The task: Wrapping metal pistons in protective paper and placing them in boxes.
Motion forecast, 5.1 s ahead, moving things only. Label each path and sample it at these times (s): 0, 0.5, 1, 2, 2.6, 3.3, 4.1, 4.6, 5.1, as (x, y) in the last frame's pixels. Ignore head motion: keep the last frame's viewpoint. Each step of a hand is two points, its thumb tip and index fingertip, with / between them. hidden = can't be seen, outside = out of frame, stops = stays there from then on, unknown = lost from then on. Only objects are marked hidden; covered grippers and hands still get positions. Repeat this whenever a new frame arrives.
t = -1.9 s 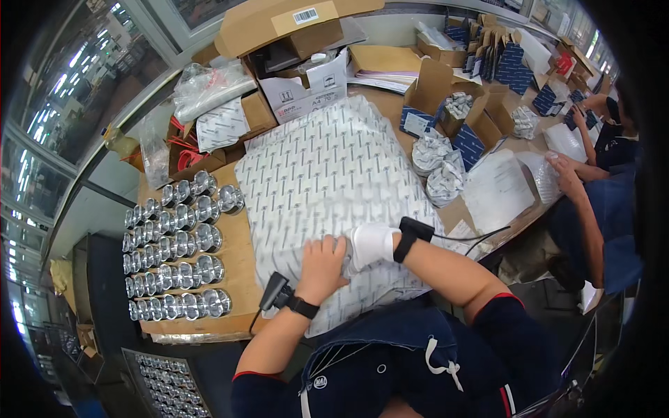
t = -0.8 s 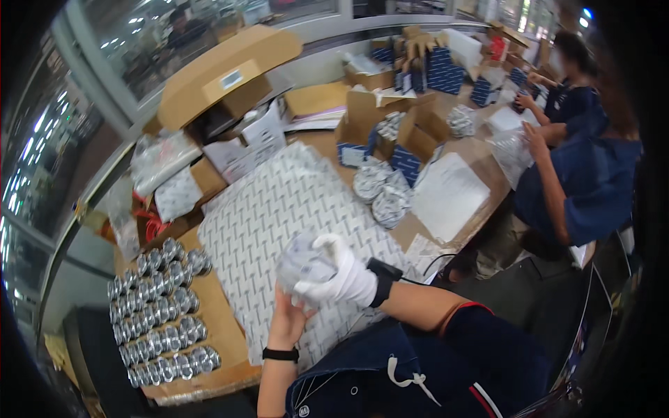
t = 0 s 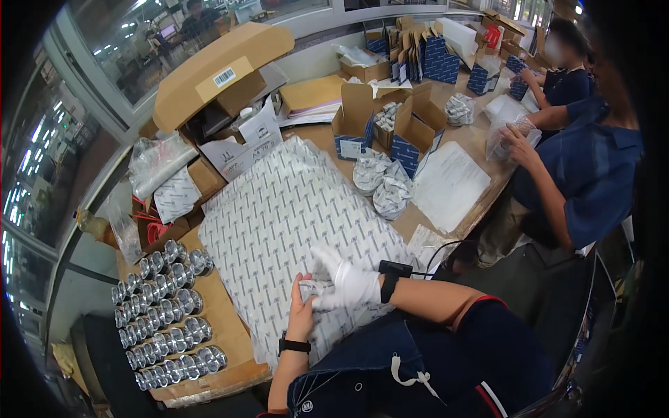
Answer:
paper-wrapped piston: (317, 289) (363, 263) (396, 204) stops
metal piston: (200, 262) (200, 262) (200, 262) (220, 284) (322, 293) (327, 300) (307, 280) (320, 289) (303, 282)
printed wrapping paper sheet: hidden (300, 252) (300, 252) (300, 252) (298, 256) (298, 258) (314, 271) (307, 286) (314, 274)
left hand: (317, 298)/(302, 275) (321, 310)/(303, 291) (334, 348)/(325, 323) (333, 337)/(332, 337) (335, 333)/(335, 330) (328, 325)/(322, 324) (310, 284)/(289, 269) (325, 312)/(303, 276) (306, 300)/(286, 272)
right hand: (325, 306)/(310, 265) (366, 261)/(360, 247) (405, 196)/(402, 180) (238, 288)/(235, 281) (331, 311)/(335, 288) (326, 303)/(327, 301) (322, 284)/(297, 261) (333, 306)/(320, 283) (332, 286)/(313, 251)

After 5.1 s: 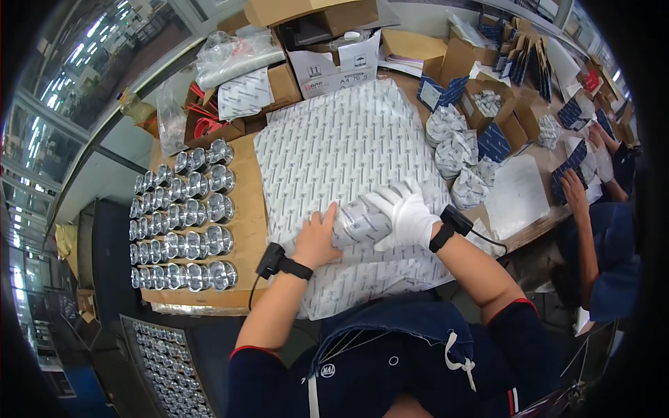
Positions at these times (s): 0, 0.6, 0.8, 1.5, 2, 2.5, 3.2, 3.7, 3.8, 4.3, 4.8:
metal piston: (350, 227) (372, 211) (360, 225) (373, 237) (371, 236) (482, 222) (489, 213) stops
printed wrapping paper sheet: (361, 222) (374, 206) (360, 220) (373, 237) (371, 236) (482, 222) (489, 213) stops
pair of open blue cartons: (505, 131) (505, 131) (505, 131) (505, 131) (505, 131) (505, 131) (508, 127) (570, 96) (562, 91) (551, 97) (551, 97)
left hand: (346, 246)/(338, 210) (358, 236)/(340, 208) (327, 237)/(352, 208) (365, 253)/(360, 221) (367, 251)/(360, 223) (350, 273)/(348, 238) (340, 279)/(317, 253) (339, 271)/(308, 255) (341, 267)/(312, 257) (398, 194)/(381, 186) (444, 170)/(426, 144)
right hand: (379, 242)/(374, 199) (369, 230)/(388, 196) (360, 248)/(376, 209) (369, 263)/(371, 220) (379, 239)/(376, 221) (486, 218)/(490, 201) (509, 147)/(515, 138) (567, 103)/(568, 111) (560, 95)/(563, 100) (510, 100)/(510, 98) (496, 118)/(494, 115)

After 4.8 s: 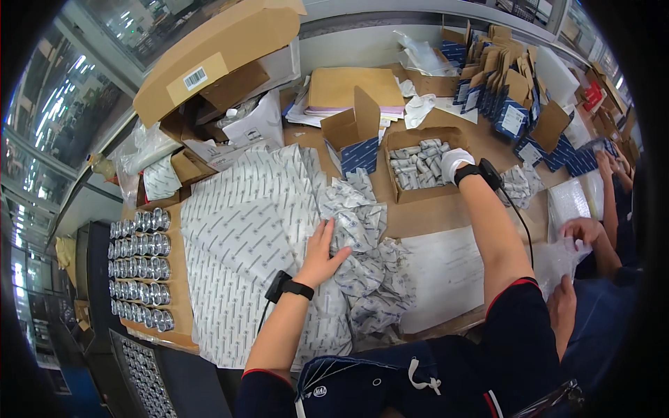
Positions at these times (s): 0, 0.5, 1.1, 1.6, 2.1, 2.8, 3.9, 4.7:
paper-wrapped piston: (363, 275) (363, 275) (363, 275) (363, 275) (363, 275) (363, 275) (379, 279) (376, 281)
pair of paper-wrapped pistons: (352, 211) (352, 211) (352, 211) (352, 211) (352, 211) (352, 211) (352, 211) (379, 220)
small wrapped piston pins: (443, 167) (402, 153) (346, 197) hidden hidden hidden hidden hidden
small wrapped piston pins: hidden hidden hidden (429, 169) (433, 167) (442, 163) hidden hidden
left hand: (347, 250)/(330, 220) (363, 226)/(351, 211) (361, 229)/(347, 204) (345, 222)/(351, 209) (371, 243)/(363, 221) (352, 250)/(347, 237) (360, 260)/(341, 237) (380, 234)/(375, 208)
right hand: (447, 169)/(447, 163) (405, 160)/(399, 153) (362, 215)/(338, 190) (350, 247)/(351, 211) (432, 178)/(437, 158) (423, 159)/(431, 153) (359, 328)/(350, 310) (365, 321)/(357, 303)

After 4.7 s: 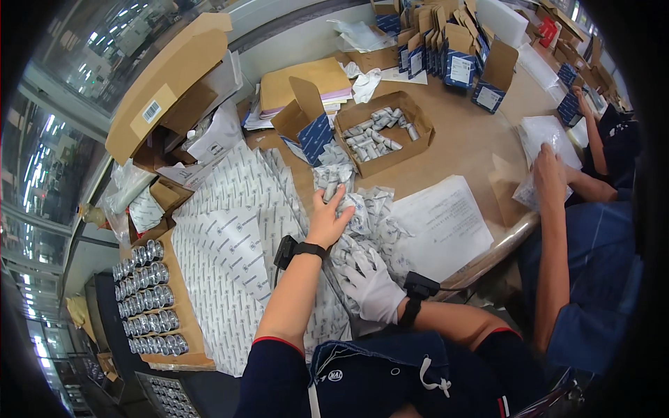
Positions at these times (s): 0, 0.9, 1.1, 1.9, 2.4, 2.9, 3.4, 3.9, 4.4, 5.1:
paper-wrapped piston: (358, 256) (461, 198) (468, 172) (473, 112) (473, 112) hidden hidden hidden hidden hidden
metal piston: (366, 295) (461, 235) (468, 205) (494, 131) (494, 131) hidden hidden hidden hidden hidden
printed wrapping paper sheet: (366, 295) (461, 235) (468, 205) (494, 131) (494, 131) hidden hidden hidden hidden hidden
printed wrapping paper sheet: (246, 256) (246, 256) (246, 256) (246, 256) (246, 256) (323, 232) (280, 242) (220, 294) (217, 291) (165, 332)
pair of paper-wrapped pistons: (347, 199) (361, 198) (365, 200) (444, 178) (457, 150) (463, 159) hidden hidden hidden hidden
left hand: (353, 211)/(342, 188) (375, 214)/(353, 187) (376, 220)/(358, 195) (443, 205)/(439, 186) (362, 245)/(356, 218) (287, 305)/(264, 290) (293, 294)/(270, 273) (264, 303)/(256, 284) (231, 312)/(217, 300) (274, 348)/(250, 326)
right hand: (358, 299)/(346, 283) (446, 245)/(447, 222) (455, 215)/(455, 193) (446, 213)/(441, 178) (439, 168)/(443, 141) (406, 191)/(406, 162) (328, 258)/(305, 234) (278, 278)/(273, 243) (254, 256)/(239, 223) (195, 313)/(191, 303)

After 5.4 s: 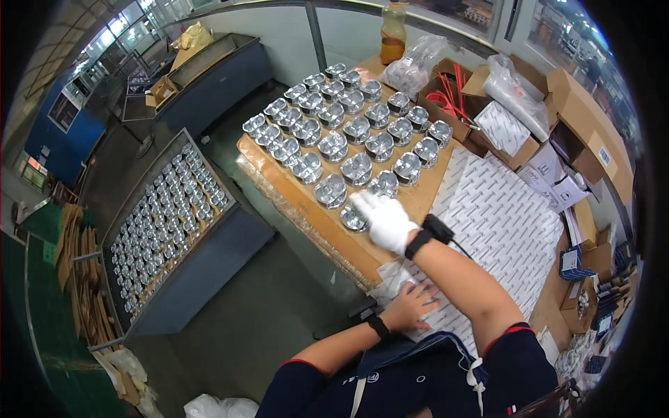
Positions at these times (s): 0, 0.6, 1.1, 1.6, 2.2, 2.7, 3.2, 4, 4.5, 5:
metal piston: (354, 217) (433, 275) (453, 316) (461, 307) (466, 294) (475, 286) (483, 287) (513, 291) (492, 288) (473, 296)
printed wrapping paper sheet: (486, 240) (501, 253) (532, 277) (510, 279) (496, 295) (498, 290) (493, 286) (534, 294) (508, 293) (484, 298)
left hand: (426, 329)/(440, 303) (415, 328)/(426, 319) (432, 325)/(436, 323) (457, 311)/(475, 289) (473, 268)/(462, 258) (457, 302)/(475, 272) (464, 289)/(481, 255) (498, 275)/(487, 266) (479, 287)/(478, 250) (456, 299)/(473, 282)
right hand: (373, 218)/(360, 201) (433, 272)/(429, 265) (458, 315)/(453, 314) (462, 305)/(456, 301) (472, 302)/(490, 280) (468, 293)/(483, 282) (472, 303)/(484, 279) (505, 294)/(530, 282) (484, 303)/(504, 283) (468, 301)/(484, 287)

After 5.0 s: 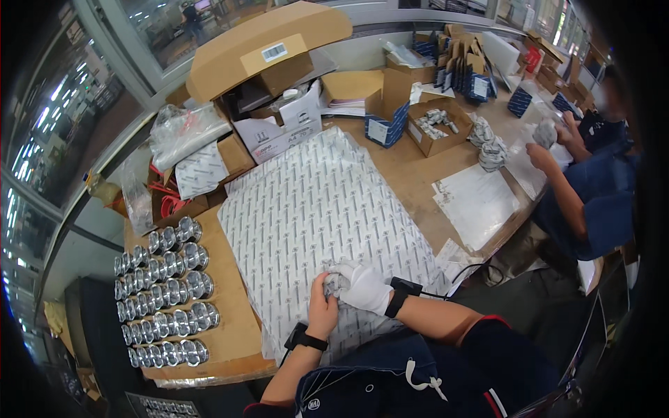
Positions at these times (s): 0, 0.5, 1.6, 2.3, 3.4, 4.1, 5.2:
metal piston: (337, 282) (433, 185) (419, 176) stops
metal piston: (205, 316) (205, 316) (268, 308) (337, 300) (329, 282) (323, 270) (328, 293)
printed wrapping paper sheet: (337, 282) (433, 185) (419, 176) stops
printed wrapping paper sheet: (319, 230) (319, 230) (283, 268) (309, 272) (310, 278) (324, 268) (328, 293)
left hand: (334, 296)/(326, 273) (349, 344)/(335, 315) (343, 336)/(342, 331) (335, 293)/(319, 279) (333, 302)/(321, 266) (330, 292)/(318, 267) (328, 297)/(316, 272)
right hand: (335, 294)/(332, 269) (431, 181)/(427, 167) (277, 303)/(279, 298) (349, 301)/(337, 298) (339, 291)/(331, 265) (338, 276)/(338, 240) (333, 304)/(320, 268)

